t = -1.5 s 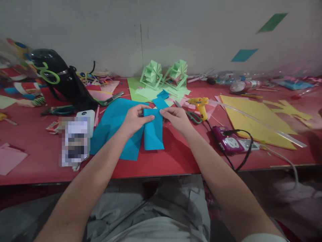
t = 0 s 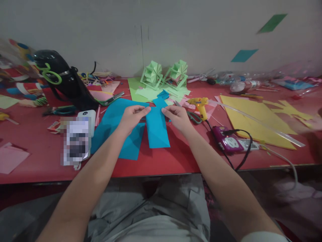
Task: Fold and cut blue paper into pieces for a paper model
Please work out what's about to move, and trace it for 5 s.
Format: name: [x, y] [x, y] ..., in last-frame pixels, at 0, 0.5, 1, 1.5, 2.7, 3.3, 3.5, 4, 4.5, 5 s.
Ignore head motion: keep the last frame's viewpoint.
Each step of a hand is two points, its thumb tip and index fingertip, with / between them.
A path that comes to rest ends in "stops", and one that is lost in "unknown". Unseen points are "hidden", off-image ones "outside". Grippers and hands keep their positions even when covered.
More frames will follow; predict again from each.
folded blue paper: [157, 128] [157, 123] [157, 121] [158, 116] [161, 104] [153, 116] [158, 123] [156, 125] [157, 128] [157, 129]
left hand: [153, 108]/[149, 111] [157, 113]/[151, 117] [157, 117]/[151, 115] [154, 115]/[149, 117] [148, 111]/[150, 106] [144, 104]/[142, 101] [151, 111]/[149, 107] [154, 113]/[149, 107] [155, 112]/[152, 111] [156, 113]/[152, 111]
right hand: [161, 109]/[163, 115] [165, 105]/[166, 112] [167, 103]/[167, 110] [170, 101]/[169, 109] [172, 102]/[173, 107] [166, 103]/[162, 110] [159, 113]/[163, 119] [158, 115]/[166, 122] [161, 111]/[162, 114] [162, 111]/[162, 115]

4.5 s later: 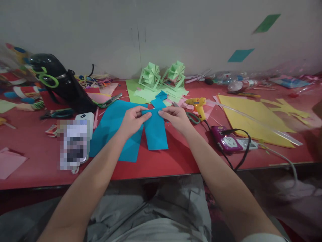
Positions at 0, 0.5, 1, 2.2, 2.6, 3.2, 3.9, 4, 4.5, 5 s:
folded blue paper: [155, 129] [155, 130] [154, 130] [153, 128] [156, 125] [160, 117] [161, 113] [161, 113] [162, 112] [155, 119]
left hand: [153, 114]/[150, 112] [153, 114]/[150, 113] [153, 114]/[150, 112] [146, 107]/[143, 116] unknown
right hand: [159, 112]/[160, 116] [159, 112]/[159, 116] [160, 112]/[159, 117] [160, 110]/[159, 115] [163, 107]/[163, 112] [169, 102]/[167, 107] [172, 100]/[170, 105] [174, 99]/[171, 105] [175, 99]/[173, 103] [165, 106]/[165, 109]

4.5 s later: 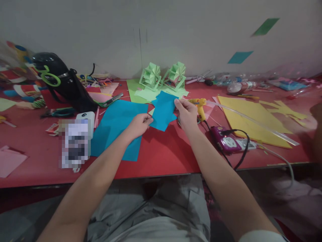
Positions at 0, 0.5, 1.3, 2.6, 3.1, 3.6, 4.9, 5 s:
folded blue paper: [164, 112] [156, 119] [151, 140] [144, 133] [148, 122] [149, 118] [152, 123] [151, 123]
left hand: [155, 119]/[150, 125] [152, 115]/[147, 121] [156, 130]/[154, 133] [151, 122]/[151, 123] [135, 118]/[135, 119] [148, 116]/[148, 105] [153, 116]/[150, 109] [153, 116]/[150, 108]
right hand: [176, 99]/[174, 104] [166, 106]/[166, 109] [156, 130]/[156, 132] [154, 121]/[154, 125] [163, 111]/[164, 117] [163, 109]/[165, 116] [162, 117]/[153, 113] [160, 114]/[153, 111]

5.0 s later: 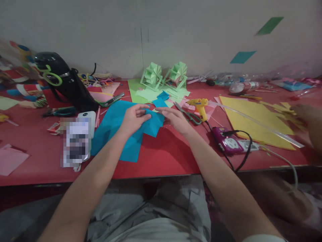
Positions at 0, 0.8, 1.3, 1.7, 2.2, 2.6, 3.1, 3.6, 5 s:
folded blue paper: [152, 123] [154, 127] [155, 126] [154, 123] [156, 117] [156, 118] [151, 119] [152, 120] [155, 123]
left hand: [153, 116]/[150, 108] [156, 117]/[151, 116] [155, 119]/[151, 116] [151, 117]/[150, 115] [152, 113]/[150, 110] [151, 110]/[151, 109] [148, 106]/[151, 108] [153, 115]/[151, 109] [156, 118]/[153, 113]
right hand: [161, 114]/[154, 111] [156, 120]/[155, 118] [157, 118]/[156, 117] [158, 118]/[156, 116] [158, 117]/[157, 114] [155, 121]/[158, 116] [156, 118]/[161, 115] [155, 119]/[159, 115] [159, 112]/[162, 119]

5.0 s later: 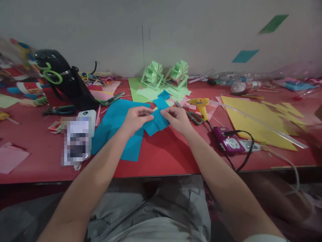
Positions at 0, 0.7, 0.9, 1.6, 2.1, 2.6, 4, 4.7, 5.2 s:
folded blue paper: [155, 122] [155, 130] [153, 132] [154, 122] [157, 111] [154, 114] [156, 115] [155, 120] [155, 117]
left hand: [157, 117]/[154, 112] [157, 118]/[154, 120] [157, 116]/[154, 120] [155, 116]/[151, 116] [150, 113]/[151, 107] [151, 108]/[150, 106] [154, 113]/[153, 112] stops
right hand: [160, 111]/[163, 118] [156, 118]/[161, 124] [155, 120]/[159, 124] [160, 112]/[162, 118] [158, 116]/[159, 115] [155, 123]/[156, 122] [161, 112]/[159, 112] [159, 113]/[157, 114] [162, 110]/[161, 111]

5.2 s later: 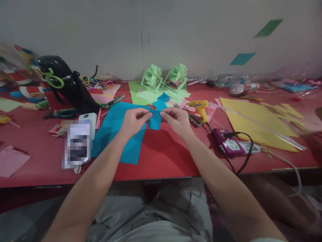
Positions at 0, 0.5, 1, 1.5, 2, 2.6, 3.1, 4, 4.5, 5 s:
folded blue paper: [155, 120] [157, 117] [155, 117] [156, 119] [154, 116] [155, 120] [160, 125] [159, 122] [156, 123] [156, 121]
left hand: [155, 115]/[152, 116] [156, 117]/[151, 122] [156, 118]/[148, 121] [159, 124]/[162, 116] [160, 123]/[159, 109] [151, 117]/[150, 113] [155, 124]/[150, 118] [155, 122]/[155, 116] [152, 121]/[152, 116] [152, 120]/[154, 111]
right hand: [161, 113]/[161, 114] [163, 111]/[163, 111] [162, 112]/[161, 113] [156, 118]/[159, 119] [157, 119]/[160, 118] [152, 130]/[154, 108] [162, 113]/[164, 108] [165, 110]/[164, 111] [162, 113]/[164, 113] [158, 117]/[159, 115]

